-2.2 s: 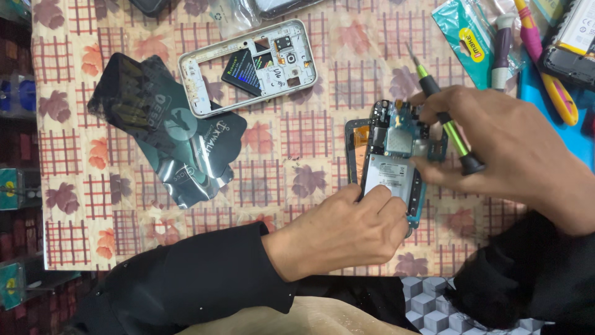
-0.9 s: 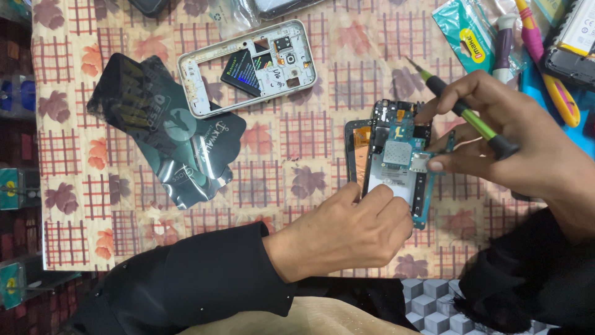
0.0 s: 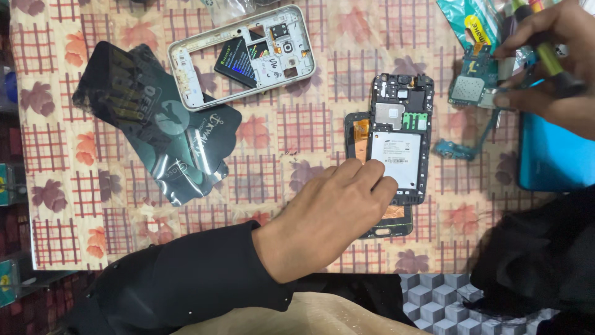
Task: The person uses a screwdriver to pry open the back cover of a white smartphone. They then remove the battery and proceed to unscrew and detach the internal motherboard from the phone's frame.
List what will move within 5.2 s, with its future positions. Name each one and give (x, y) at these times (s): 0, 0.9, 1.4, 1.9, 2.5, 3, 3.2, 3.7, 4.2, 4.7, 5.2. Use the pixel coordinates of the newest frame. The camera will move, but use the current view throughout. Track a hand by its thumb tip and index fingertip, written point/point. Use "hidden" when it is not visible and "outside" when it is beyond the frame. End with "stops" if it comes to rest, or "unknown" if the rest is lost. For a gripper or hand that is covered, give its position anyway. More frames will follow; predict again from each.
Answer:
green and black screwdriver: (541, 47) (515, 67) (522, 99) (501, 98) (496, 113) (503, 107) (501, 110) (509, 103) (517, 105) (501, 111) (500, 121)
blue motherboard: (480, 90) (464, 91) (459, 87) stops
black phone chassis with white label: (399, 140) (394, 146) (398, 152) (400, 181) stops
left hand: (354, 210)/(372, 192) (360, 211)/(365, 201) (380, 201)/(376, 130) (379, 233)/(375, 146) (380, 233)/(377, 147) (379, 235)/(373, 146) (380, 234)/(374, 143) (379, 234)/(373, 134) (381, 232)/(376, 133) (381, 233)/(375, 133) (378, 217)/(375, 121)
right hand: (505, 91)/(517, 42) (485, 100)/(494, 62) (506, 118)/(491, 92) (473, 113)/(471, 104) (475, 126)/(517, 87) (483, 111)/(484, 98) (480, 114)/(479, 100) (487, 104)/(487, 93) (496, 101)/(495, 87) (485, 114)/(513, 83) (487, 124)/(498, 108)

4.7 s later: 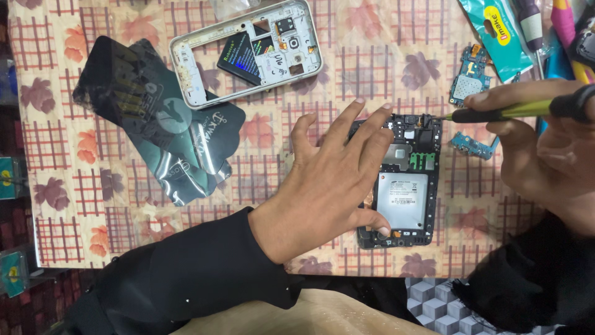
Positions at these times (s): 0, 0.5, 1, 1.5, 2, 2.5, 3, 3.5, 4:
green and black screwdriver: (516, 111) (514, 121) (482, 169) (526, 155) (479, 154) (563, 80) (543, 88) (461, 144) (448, 154)
blue motherboard: (470, 84) (470, 84) (470, 84) (470, 84) (470, 84) (470, 84) (481, 96) (406, 141) (400, 142)
black phone chassis with white label: (405, 181) (405, 184) (403, 184) (406, 166) (404, 160) (401, 158) (402, 162) stops
left hand: (384, 233)/(380, 131) (381, 217)/(381, 119) (364, 164)/(382, 132) (381, 181)/(382, 117) (381, 198)/(378, 114) (379, 195)/(372, 112) (380, 201)/(375, 115) (383, 207)/(389, 98) (382, 208)/(378, 110)
right hand: (498, 113)/(530, 81) (499, 124)/(513, 107) (474, 172)/(550, 162) (492, 162)/(538, 138) (486, 158)/(451, 130) (513, 106)/(525, 76) (489, 123)/(510, 85) (432, 162)/(436, 132) (431, 161)/(422, 135)

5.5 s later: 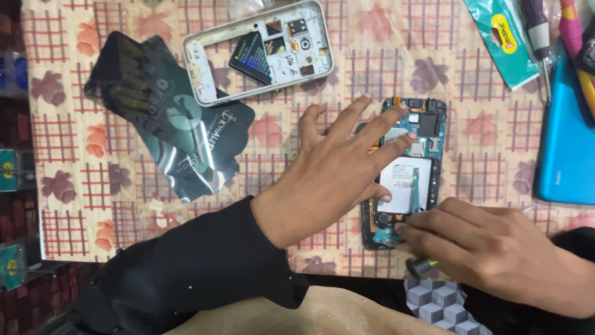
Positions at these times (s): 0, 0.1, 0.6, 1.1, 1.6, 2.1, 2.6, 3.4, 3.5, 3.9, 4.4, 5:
green and black screwdriver: (431, 263) (440, 260) (449, 262) (443, 250) (441, 250) (436, 242) (442, 241) (442, 255) (440, 255) (438, 253) (434, 246) (440, 246)
left hand: (384, 200)/(407, 139) (385, 200)/(407, 140) (383, 200)/(407, 139) (384, 200)/(407, 138) (384, 199)/(405, 138) (396, 222)/(404, 135) (392, 219)/(404, 138) (393, 217)/(403, 139) (392, 218)/(404, 140) (394, 219)/(404, 141) (398, 217)/(404, 141) (390, 225)/(405, 141)
right hand: (430, 258)/(412, 232) (443, 261)/(421, 232) (456, 266)/(424, 227) (454, 253)/(421, 218) (442, 249)/(417, 216) (446, 241)/(415, 209) (450, 244)/(418, 220) (452, 264)/(418, 232) (449, 258)/(415, 229) (446, 256)/(416, 229) (442, 251)/(412, 225) (443, 244)/(416, 223)

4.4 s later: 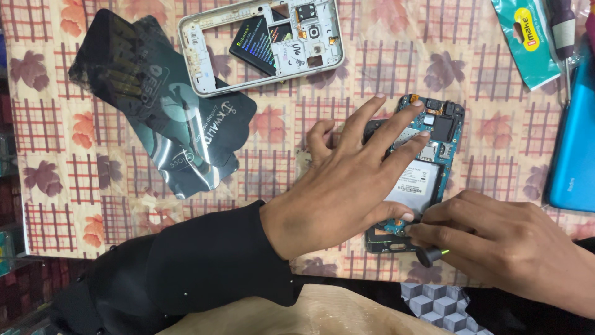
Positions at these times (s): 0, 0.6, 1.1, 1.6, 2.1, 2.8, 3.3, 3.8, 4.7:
green and black screwdriver: (442, 251) (448, 252) (441, 252) (504, 195) (489, 206) (477, 202) (480, 186) (483, 194) (502, 184)
left hand: (407, 221)/(417, 142) (398, 229)/(418, 142) (395, 227)/(418, 144) (397, 234)/(418, 144) (399, 234)/(420, 144) (388, 246)/(420, 141) (389, 244)/(420, 141) (393, 246)/(420, 138) (397, 239)/(418, 140)
right hand: (448, 256)/(419, 229) (450, 249)/(424, 227) (452, 249)/(423, 226) (489, 198)/(462, 186) (482, 208)/(446, 187) (479, 185)/(447, 182) (485, 180)/(457, 164) (488, 189)/(459, 169) (465, 195)/(462, 173)

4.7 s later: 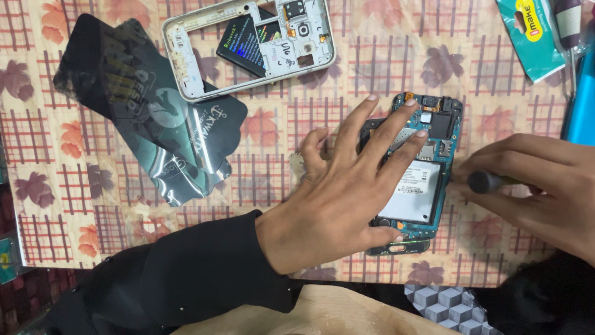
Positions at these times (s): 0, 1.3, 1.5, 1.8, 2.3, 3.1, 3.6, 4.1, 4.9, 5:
green and black screwdriver: (502, 181) (488, 156) (488, 155) (488, 158) (485, 159) (484, 161) (484, 163) (482, 165) (494, 158) (491, 157)
left hand: (395, 241)/(414, 139) (395, 231)/(410, 142) (399, 219)/(412, 139) (397, 226)/(413, 140) (397, 230)/(410, 141) (397, 231)/(410, 143) (396, 231)/(410, 144) (396, 234)/(413, 146) (393, 240)/(410, 146) (393, 239)/(409, 145)
right hand: (465, 193)/(461, 170) (456, 183)/(457, 144) (457, 182)/(458, 144) (454, 183)/(458, 145) (451, 183)/(458, 148) (449, 182)/(453, 147) (452, 184)/(454, 149) (453, 185)/(454, 150) (465, 169)/(461, 142) (460, 172)/(459, 144)

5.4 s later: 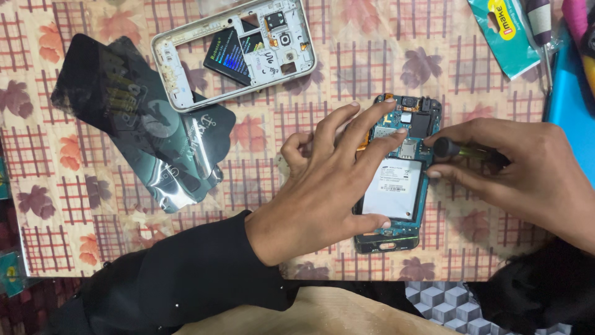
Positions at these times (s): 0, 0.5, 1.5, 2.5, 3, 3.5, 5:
green and black screwdriver: (474, 153) (473, 151) (438, 211) (482, 148) (478, 162) (562, 136) (491, 107)
blue motherboard: (408, 143) (409, 143) (407, 142) (410, 145) (408, 144) (409, 152) (411, 158)
black phone chassis with white label: (398, 167) (398, 166) (394, 164) (398, 167) (395, 167) (398, 175) (399, 186)
left hand: (383, 232)/(396, 143) (385, 227)/(398, 143) (382, 237)/(398, 140) (377, 234)/(397, 141) (379, 235)/(397, 143) (386, 225)/(405, 138) (374, 200)/(395, 140)
right hand: (444, 177)/(445, 142) (442, 177)/(443, 140) (415, 223)/(410, 198) (453, 166)/(458, 138) (443, 170)/(447, 148) (571, 150)/(551, 137) (534, 95)/(554, 60)

